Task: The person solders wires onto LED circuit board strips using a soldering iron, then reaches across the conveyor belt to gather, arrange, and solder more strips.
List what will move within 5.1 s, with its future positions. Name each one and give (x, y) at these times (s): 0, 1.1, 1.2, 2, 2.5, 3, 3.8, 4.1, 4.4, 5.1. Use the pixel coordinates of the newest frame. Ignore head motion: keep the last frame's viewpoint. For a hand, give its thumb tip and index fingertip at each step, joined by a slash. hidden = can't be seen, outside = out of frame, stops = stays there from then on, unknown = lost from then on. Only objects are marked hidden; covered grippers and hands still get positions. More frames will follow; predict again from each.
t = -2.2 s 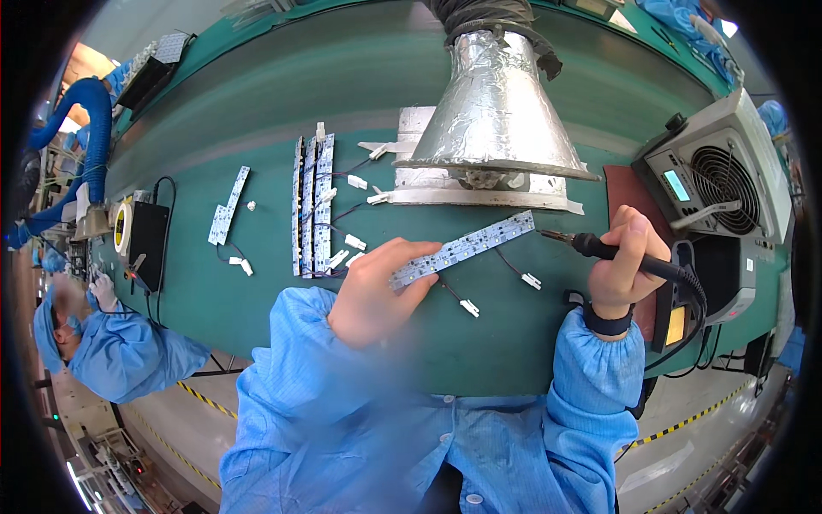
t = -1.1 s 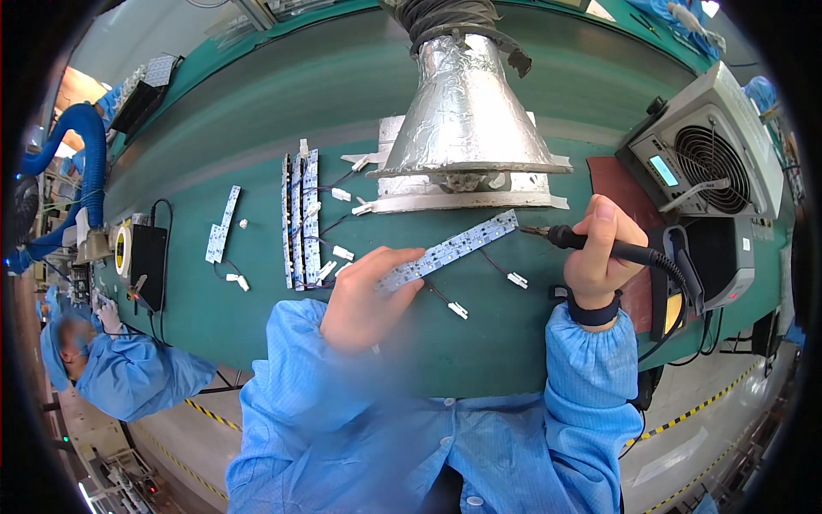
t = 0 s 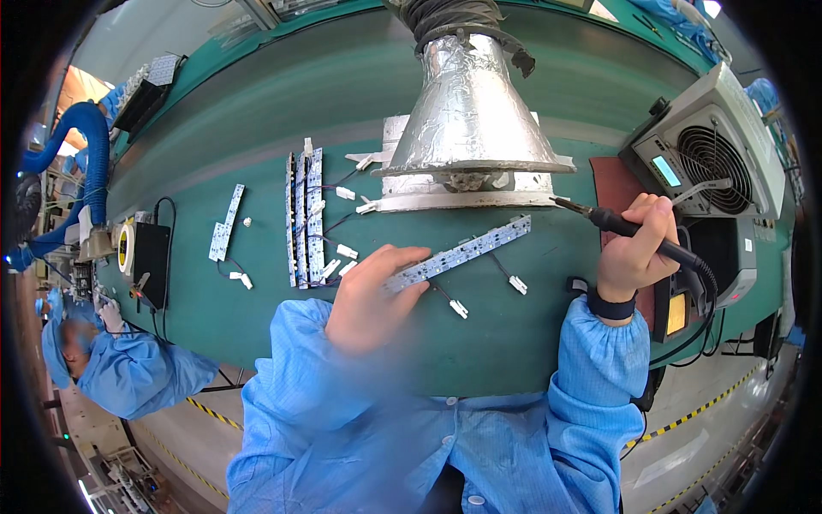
long LED strip with two wires: (459, 254) (479, 325) (479, 325) (436, 307) (282, 220) (284, 221) (300, 70) stops
bunch of long LED strips: (306, 217) (306, 217) (306, 217) (306, 217) (306, 217) (306, 217) (316, 70) (323, 61) stops
short LED strip with wire: (234, 206) (234, 206) (234, 206) (234, 206) (234, 206) (234, 206) (232, 209) (231, 210) (230, 212) (295, 237)
left hand: (421, 285)/(423, 251) (419, 308)/(420, 293) (419, 308)/(420, 294) (386, 344)/(378, 307) (275, 253)/(269, 236) (308, 294)/(283, 236) (327, 116)/(309, 81) (270, 150)/(260, 121) (240, 242)/(226, 217) (297, 252)/(289, 232)
right hand: (661, 200)/(630, 222) (660, 196)/(630, 219) (660, 196)/(630, 219) (656, 191)/(627, 209) (656, 192)/(628, 211) (653, 190)/(626, 210) (647, 191)/(620, 214) (648, 193)/(622, 212) stops

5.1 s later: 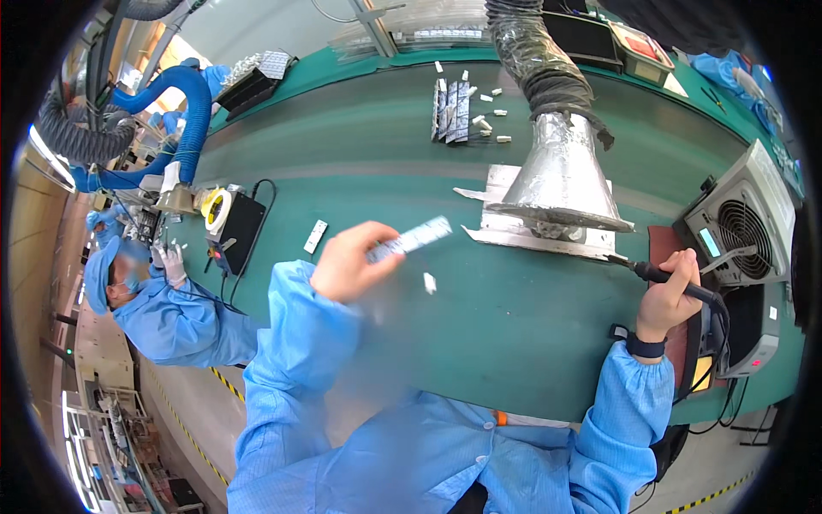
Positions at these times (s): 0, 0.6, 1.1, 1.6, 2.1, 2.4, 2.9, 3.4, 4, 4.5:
short LED strip with wire: (411, 240) (408, 151) (445, 112) (461, 112) (461, 112) (461, 112) (461, 112) hidden hidden hidden
short LED strip with wire: (315, 236) hidden hidden (315, 235) (392, 117) (418, 70) (451, 97) (477, 103) (502, 108) (502, 108)
left hand: (397, 257)/(394, 238) (393, 169)/(388, 169) (433, 132)/(432, 123) (321, 219)/(311, 201) (394, 113)/(385, 106) (435, 76)/(423, 74) (449, 97)/(449, 90) (468, 105)/(471, 94) (402, 98)/(415, 79) outside

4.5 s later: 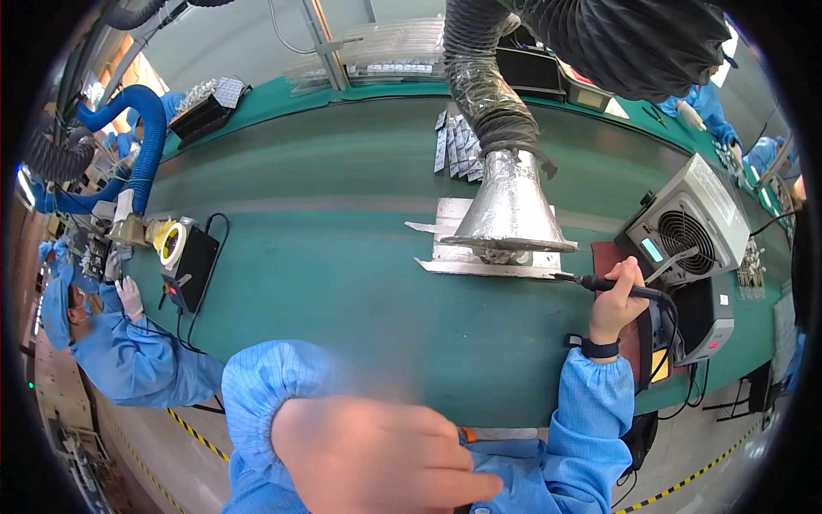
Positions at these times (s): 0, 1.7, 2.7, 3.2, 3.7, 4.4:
left hand: outside/(468, 513) (469, 487)/(503, 474) stops

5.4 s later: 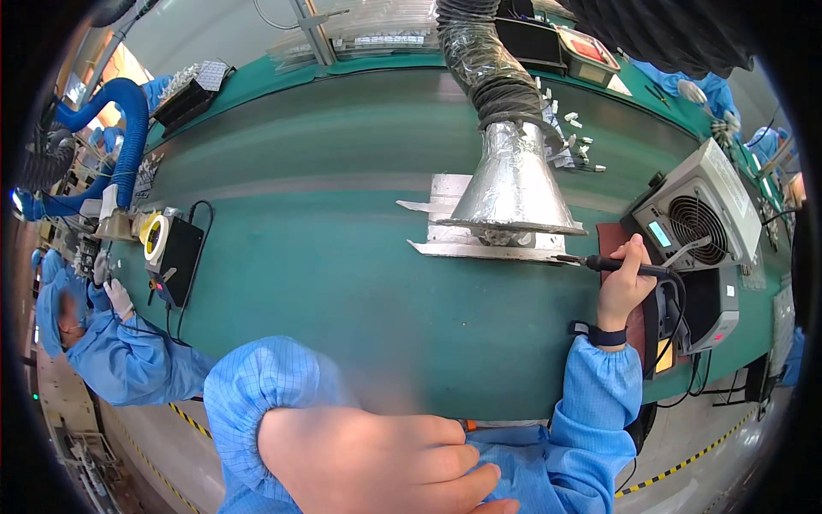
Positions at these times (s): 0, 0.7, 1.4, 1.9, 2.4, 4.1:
left hand: (467, 510)/(506, 495) (468, 509)/(504, 494) (471, 505)/(511, 493) (468, 502)/(516, 490) outside/(502, 500) outside

